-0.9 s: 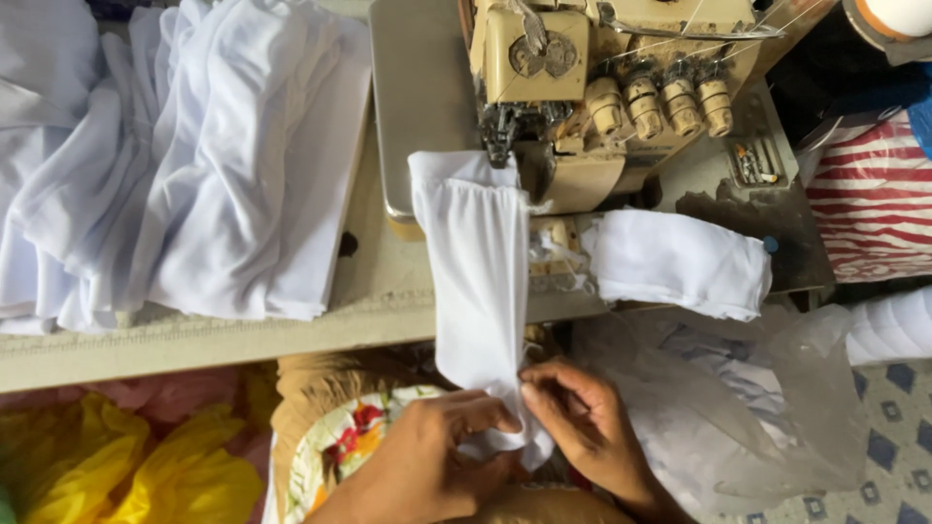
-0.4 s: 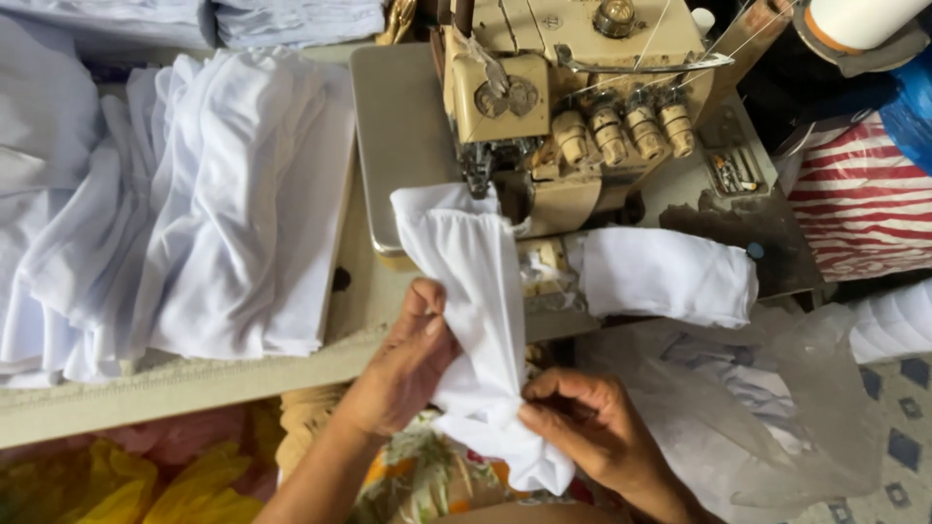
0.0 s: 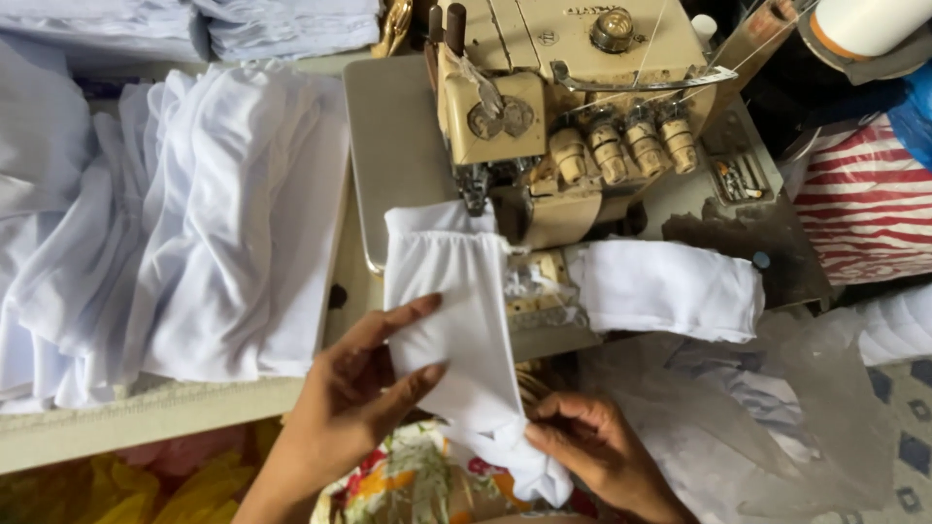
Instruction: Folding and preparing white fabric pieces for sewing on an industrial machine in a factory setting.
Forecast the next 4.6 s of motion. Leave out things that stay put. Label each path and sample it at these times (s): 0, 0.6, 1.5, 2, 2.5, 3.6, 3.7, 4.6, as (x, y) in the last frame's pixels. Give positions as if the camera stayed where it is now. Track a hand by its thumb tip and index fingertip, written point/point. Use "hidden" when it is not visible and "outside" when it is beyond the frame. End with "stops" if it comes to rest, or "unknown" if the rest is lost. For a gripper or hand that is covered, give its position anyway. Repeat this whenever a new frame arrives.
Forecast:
white fabric garment with gathered waistband: (454, 335) (449, 294) (440, 241) (448, 266) (448, 261) (451, 246) (450, 248) (430, 208)
left hand: (437, 380)/(436, 305) (415, 304)/(415, 241) (465, 333)/(442, 320) (455, 341)/(478, 391) (516, 463)/(540, 429) (434, 280)/(359, 262) (398, 266)/(362, 247) (377, 176)/(366, 135)
right hand: (530, 435)/(532, 438) (520, 371)/(520, 377) (538, 310)/(545, 327) (571, 384)/(558, 372) (568, 423)/(580, 358) (591, 404)/(603, 375) (583, 407)/(591, 392) (499, 367)/(497, 361)

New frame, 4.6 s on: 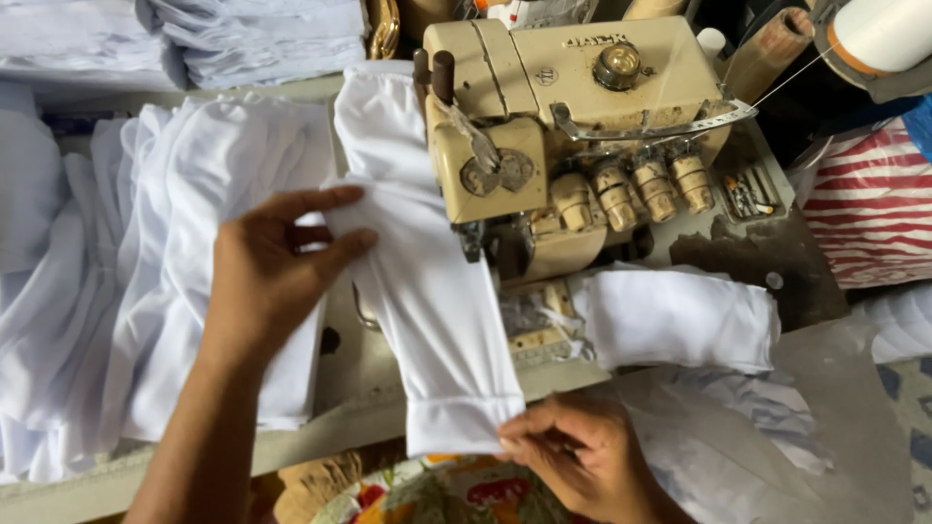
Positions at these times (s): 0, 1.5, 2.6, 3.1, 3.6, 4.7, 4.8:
white fabric garment with gathered waistband: (425, 262) (358, 433) (294, 407) (265, 448) (308, 448) (337, 377) (339, 372)
left hand: (368, 230)/(355, 184) (276, 486)/(282, 465) (395, 511)/(375, 509) outside/(387, 496) (87, 450)/(94, 424) (437, 310)/(420, 255) (450, 317)/(439, 272)
right hand: (504, 432)/(502, 424) (656, 423)/(634, 395) outside/(430, 468) outside/(367, 436) (439, 507)/(451, 483) (477, 477)/(476, 475) (490, 464)/(489, 462)

